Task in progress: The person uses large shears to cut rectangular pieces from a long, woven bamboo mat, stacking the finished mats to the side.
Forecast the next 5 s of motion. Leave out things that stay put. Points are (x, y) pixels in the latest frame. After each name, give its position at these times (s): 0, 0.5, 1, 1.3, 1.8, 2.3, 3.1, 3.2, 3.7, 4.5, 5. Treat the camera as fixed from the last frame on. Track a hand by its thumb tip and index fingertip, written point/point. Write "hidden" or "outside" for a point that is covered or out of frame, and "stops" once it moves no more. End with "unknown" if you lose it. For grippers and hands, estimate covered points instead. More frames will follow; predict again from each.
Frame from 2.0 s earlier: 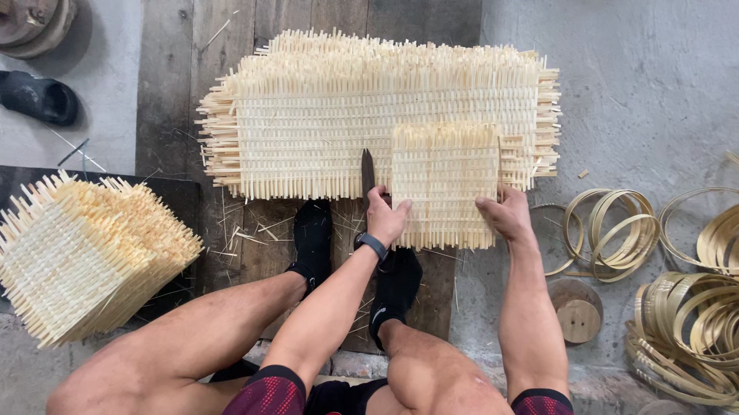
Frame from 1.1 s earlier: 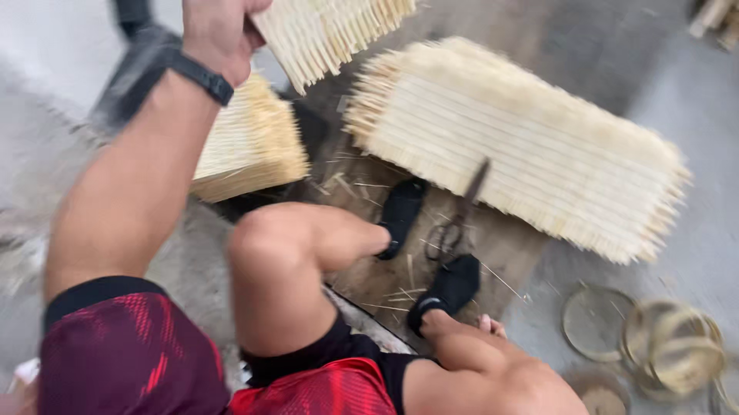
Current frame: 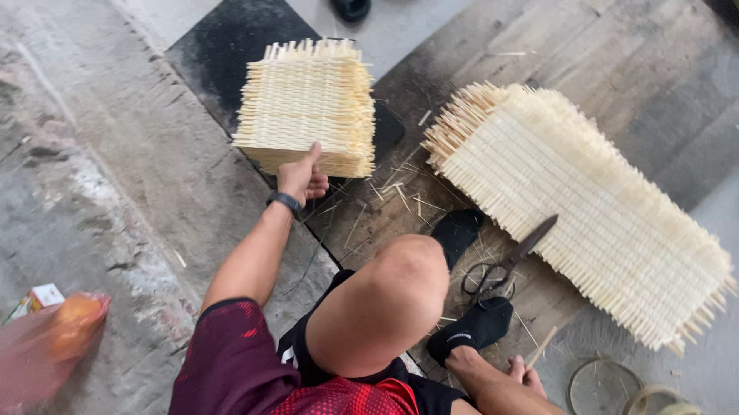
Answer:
small square woven bamboo mat: (300, 101) (276, 102) stops
long woven bamboo mat: (583, 213) (583, 213) (583, 213) (583, 213) (606, 190) (601, 261) (580, 216) (577, 215) (568, 199) (580, 201) (610, 214)
large metal shears: (508, 263) (508, 259) (517, 359) (510, 369) (509, 353) stops
thin bamboo measuring stick: (540, 348) (508, 253) (570, 367) (540, 365) (596, 328) (663, 389) (615, 300) (617, 299) (574, 305) (554, 291) (688, 360)
left hand: (320, 147)/(319, 169) (433, 182)/(423, 170) (441, 160)/(431, 159) (445, 166)/(443, 163) (537, 147)/(538, 140) (465, 189)/(459, 184) (449, 158)/(427, 148) (449, 157)/(422, 143) (453, 150)/(442, 144) (478, 154)/(470, 139) (491, 162)/(493, 154)
right hand: (518, 351)/(514, 356) (496, 254)/(512, 264) (537, 348)/(533, 354) (523, 363)/(509, 374) (610, 329)/(563, 302) (644, 344)/(645, 338) (596, 269)/(593, 269) (595, 268)/(592, 269) (557, 287)/(546, 292) (533, 278)/(523, 282) (677, 333)/(666, 306)

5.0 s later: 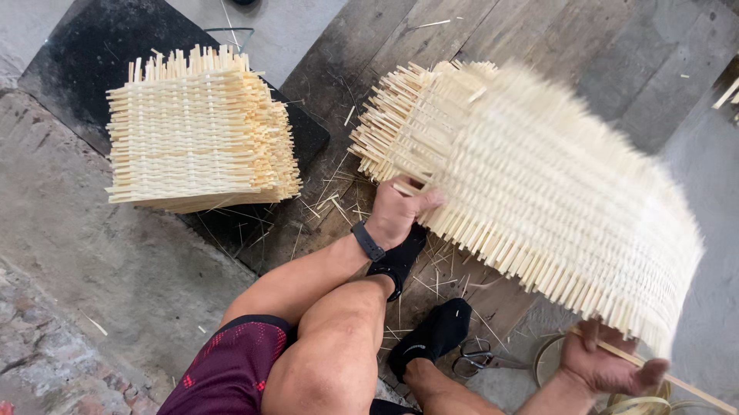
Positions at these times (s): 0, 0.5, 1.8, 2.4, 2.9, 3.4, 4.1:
long woven bamboo mat: (572, 207) (554, 226) (529, 192) (527, 197) (526, 199) (530, 200) (502, 195)
thin bamboo measuring stick: (652, 371) (642, 338) (559, 272) (555, 271) (557, 269) (562, 273) (567, 289)
left hand: (441, 195)/(443, 182) (419, 198)/(416, 191) (398, 170)/(378, 165) (397, 169)/(379, 166) (396, 170)/(381, 165) (407, 166)/(400, 148) (406, 168)/(406, 162)
right hand: (642, 346)/(629, 310) (590, 301)/(596, 312) (533, 249)/(535, 253) (530, 248)/(531, 253) (533, 247)/(531, 253) (535, 250)/(534, 255) (541, 267)/(526, 280)

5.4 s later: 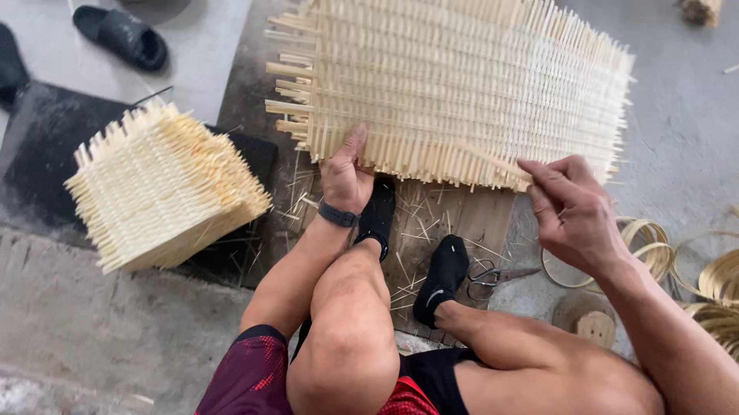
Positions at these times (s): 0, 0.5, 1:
long woven bamboo mat: (456, 86) (437, 154) (435, 148)
thin bamboo measuring stick: (497, 163) (335, 163) (324, 173)
left hand: (356, 137)/(354, 123) (330, 181)/(330, 176) (334, 178)/(331, 171)
right hand: (534, 191)/(526, 162) (363, 176)/(360, 168) (351, 177)/(347, 169)

